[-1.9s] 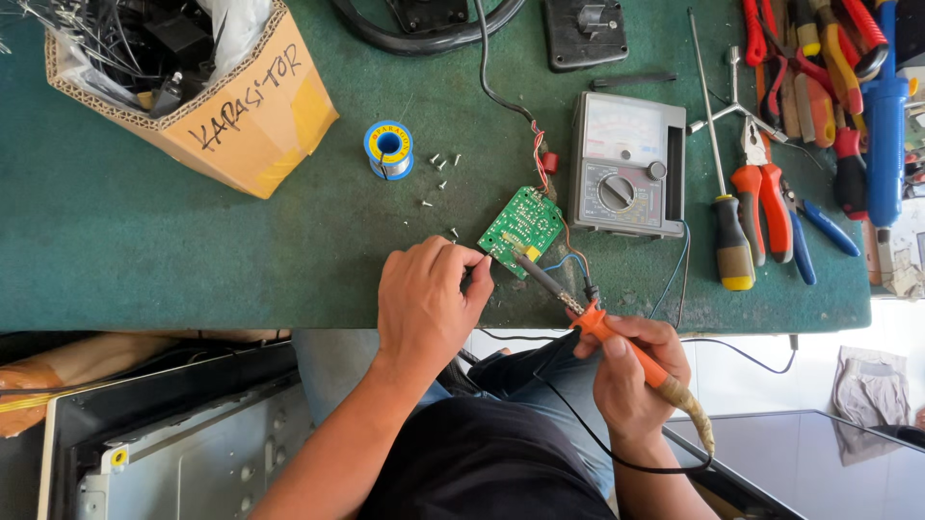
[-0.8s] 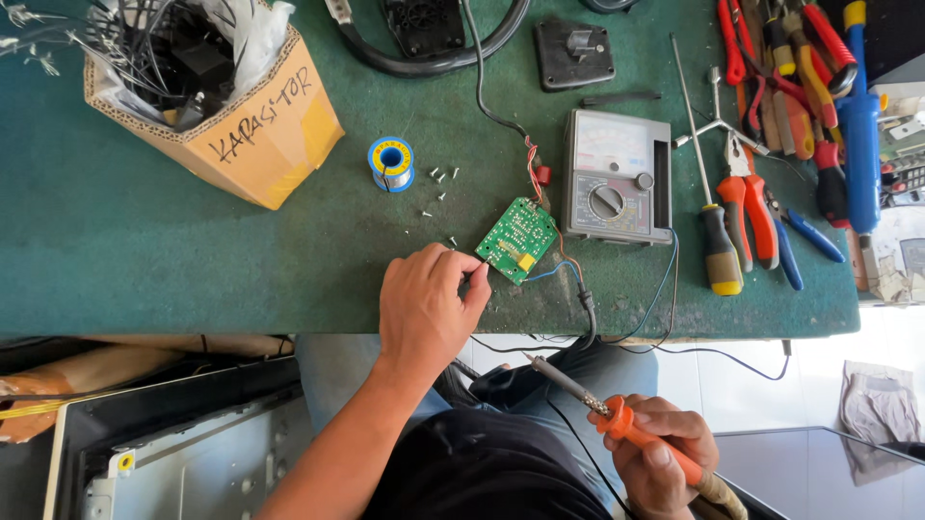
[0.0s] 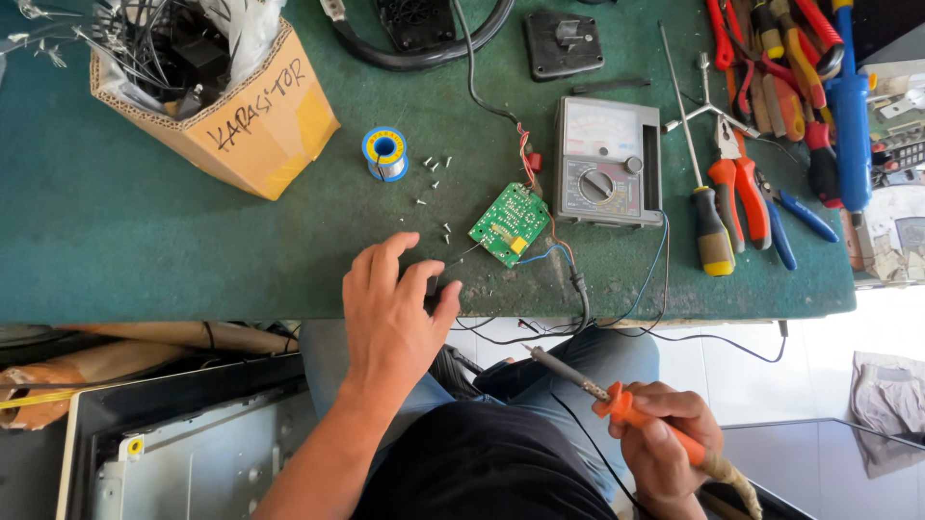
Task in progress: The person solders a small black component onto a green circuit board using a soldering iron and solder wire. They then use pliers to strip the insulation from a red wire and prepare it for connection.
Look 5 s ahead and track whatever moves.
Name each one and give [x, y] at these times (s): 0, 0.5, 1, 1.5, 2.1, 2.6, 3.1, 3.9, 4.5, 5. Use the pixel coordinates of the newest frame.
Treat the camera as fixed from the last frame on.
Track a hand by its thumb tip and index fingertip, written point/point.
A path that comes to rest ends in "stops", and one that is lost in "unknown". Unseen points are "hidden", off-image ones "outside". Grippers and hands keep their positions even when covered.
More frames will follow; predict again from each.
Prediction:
orange soldering iron: [622, 406] [635, 342] [624, 331] [595, 320] [564, 241] [629, 192] [637, 190] [553, 239] [564, 252] [617, 414]
green circuit board: [510, 224] [510, 222] [507, 216] [505, 215] [512, 217] [537, 215] [543, 219] [509, 234] stops
small black capacitor: [432, 289] [442, 283] [452, 277] [462, 272] [445, 268] [464, 261] [474, 259] [444, 299] [449, 289] [453, 289]
left hand: [452, 281]/[435, 272] [504, 284]/[498, 293] [482, 265]/[475, 281] [476, 259]/[468, 261] [472, 251]/[468, 255] [498, 244]/[489, 248] [510, 240]/[500, 244] [474, 282]/[461, 289] [473, 271]/[462, 279] [471, 274]/[461, 281]
right hand: [653, 427]/[640, 409] [667, 361]/[658, 346] [658, 348]/[650, 338] [625, 335]/[620, 328] [524, 274]/[544, 257] [560, 238]/[609, 220] [564, 232]/[624, 213] [524, 272]/[539, 255] [533, 281]/[547, 269] [645, 462]/[642, 428]

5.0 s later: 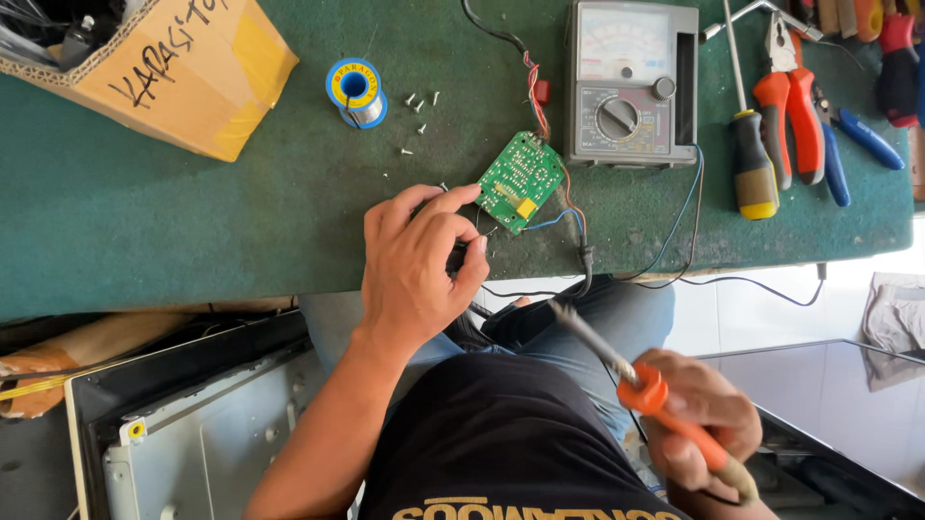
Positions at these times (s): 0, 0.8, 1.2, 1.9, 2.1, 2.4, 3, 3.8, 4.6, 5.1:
orange soldering iron: [646, 391] [626, 312] [602, 297] [587, 293] [588, 293] [589, 292] [587, 290] [589, 289] [598, 293] [625, 320]
small black capacitor: [457, 256] [466, 248] [473, 248] stops
left hand: [476, 237]/[465, 246] [486, 229]/[474, 237] [486, 226]/[477, 235] stops
right hand: [678, 444]/[675, 408] [636, 337]/[651, 319] [608, 319]/[623, 303] [589, 316]/[606, 301] [589, 315]/[606, 298] [592, 315]/[610, 298] [590, 316]/[609, 299] [591, 314]/[609, 298] [604, 313]/[618, 302] [643, 345]/[651, 336]

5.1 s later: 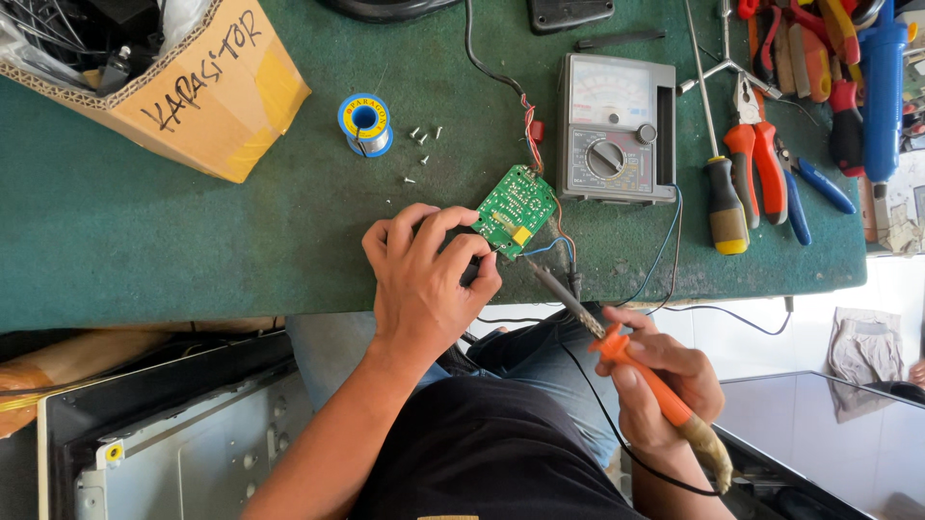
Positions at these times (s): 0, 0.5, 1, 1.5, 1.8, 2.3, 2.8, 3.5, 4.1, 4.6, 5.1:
orange soldering iron: [613, 345] [618, 406] [623, 426] [629, 433] [624, 439] [592, 409] [604, 422] [584, 473] [609, 428] [599, 436] [623, 453]
green circuit board: [515, 211] [514, 211] [515, 212] [516, 211] [516, 213] [496, 223] stops
small black capacitor: [470, 270] [467, 271] [469, 270] [467, 271] [467, 272] [439, 278] stops
left hand: [480, 247]/[477, 261] [482, 248]/[477, 261] [478, 249]/[476, 264] [479, 251]/[477, 264] [476, 251]/[475, 267] [463, 266]/[445, 239] [468, 387]/[489, 368] [424, 424]/[480, 398] [483, 426]/[520, 409] [475, 428]/[469, 406] [444, 354]/[409, 369]
right hand: [629, 369]/[636, 360] [646, 430]/[640, 414] [649, 448]/[643, 431] [653, 455]/[647, 438] [648, 454]/[642, 443] [604, 416]/[600, 411] [603, 453]/[619, 439] [596, 499]/[586, 491] [631, 441]/[631, 418] [606, 459]/[622, 440] [618, 477]/[643, 471]

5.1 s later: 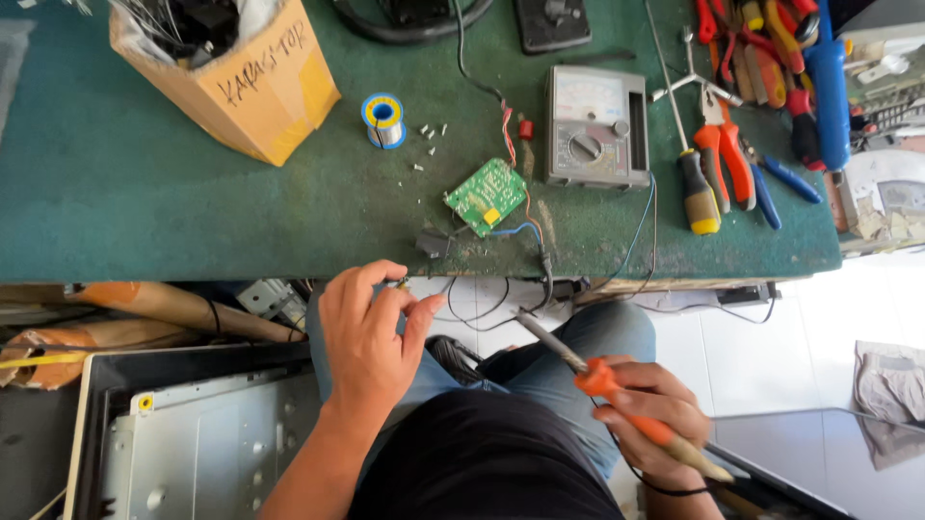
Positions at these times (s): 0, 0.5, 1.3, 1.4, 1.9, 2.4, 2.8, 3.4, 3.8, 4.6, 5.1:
orange soldering iron: [597, 380] outside outside outside outside stops
cardboard box labelled KAPASITOR: [234, 72] [234, 72] [234, 72] [234, 72] [205, 33] outside outside stops
blue and yellow solder spool: [383, 120] [383, 120] [383, 120] [383, 120] [383, 120] [383, 120] [392, 120] [266, 94] stops
multimeter test leads: [643, 246] [643, 246] [643, 246] [643, 246] [643, 246] [643, 246] [643, 246] [633, 271] [671, 272] [692, 266] [666, 269]
left hand: [439, 298]/[410, 315] [400, 202]/[385, 195] [369, 179]/[335, 214] [365, 167]/[332, 203] [252, 87]/outside outside [402, 124]/[394, 95] [383, 182]/[397, 213] [525, 387]/[535, 345] [493, 206]/[503, 201] [515, 127]/[520, 133]
right hand: [598, 417]/[619, 405] outside outside outside [757, 71]/[773, 9] [704, 364]/[715, 329] [583, 342]/[572, 323] [567, 319]/[578, 306] [593, 353]/[578, 345] [606, 342]/[586, 331] [588, 350]/[582, 331]

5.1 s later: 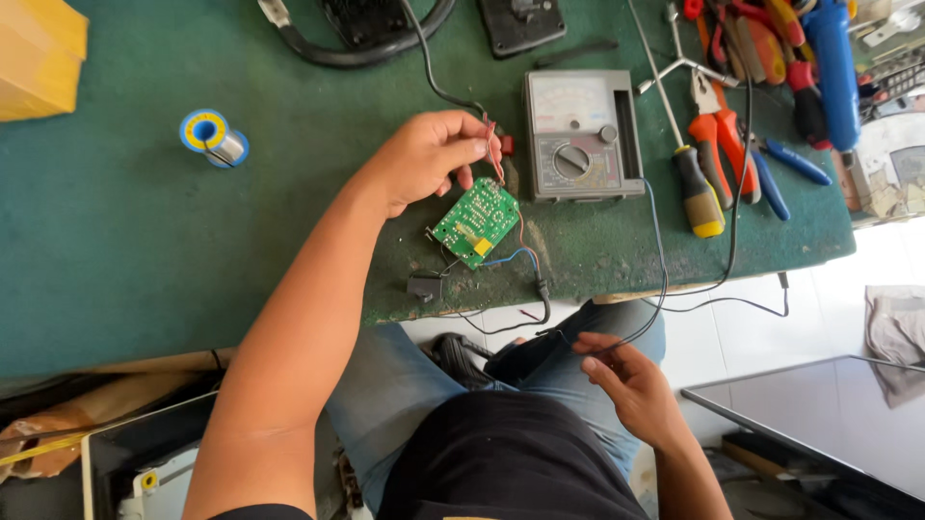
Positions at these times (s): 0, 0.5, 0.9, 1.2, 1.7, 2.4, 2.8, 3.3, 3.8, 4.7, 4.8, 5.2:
grey cable with red and white wire ends: [483, 114] [482, 115] [482, 117] [475, 115] [486, 114] [475, 119] [461, 114] [455, 123] [456, 125] [458, 127] [460, 126] [478, 128]
multimeter test leads: [662, 282] [647, 252] stops
left hand: [485, 149]/[492, 155] [476, 155]/[485, 152] [475, 153]/[484, 135] [458, 138]/[472, 137] [487, 155]/[493, 146] [480, 149]/[472, 119] [470, 129]/[457, 107] [464, 123]/[461, 108] [464, 134]/[471, 114] [477, 155]/[479, 118] [478, 153]/[478, 118] [489, 166]/[485, 123]
right hand: [589, 362]/[582, 340] [514, 296]/[555, 226] [469, 263]/[519, 187] [471, 275]/[510, 193] [486, 192]/[495, 159] [502, 169]/[508, 165] [509, 153]/[529, 149] [506, 133]/[523, 127] [512, 137]/[521, 139] [483, 161]/[488, 167] [484, 159]/[490, 165] [486, 155]/[495, 161]

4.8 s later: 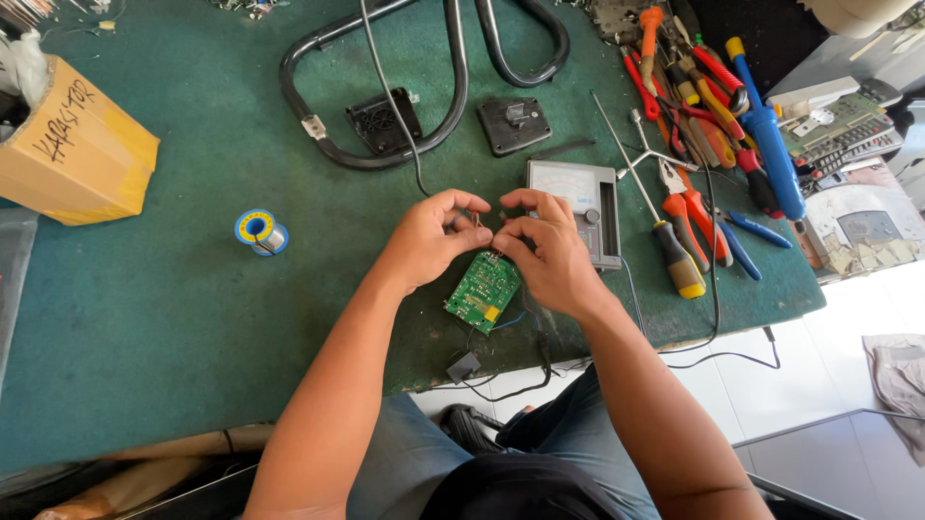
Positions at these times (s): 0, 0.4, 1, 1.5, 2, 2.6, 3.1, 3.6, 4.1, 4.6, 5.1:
blue-handled cutting pliers: [744, 235] [744, 235] [753, 227] [784, 235] [582, 286] [533, 279] stops
right hand: [495, 241]/[500, 245] [497, 238]/[504, 242] [734, 241]/[746, 227] [803, 270]/[772, 270] [593, 285]/[579, 305] [522, 287]/[539, 291] [522, 286]/[543, 294] [521, 287]/[545, 295] [526, 286]/[553, 297] [521, 283]/[545, 290] [522, 282]/[561, 302]

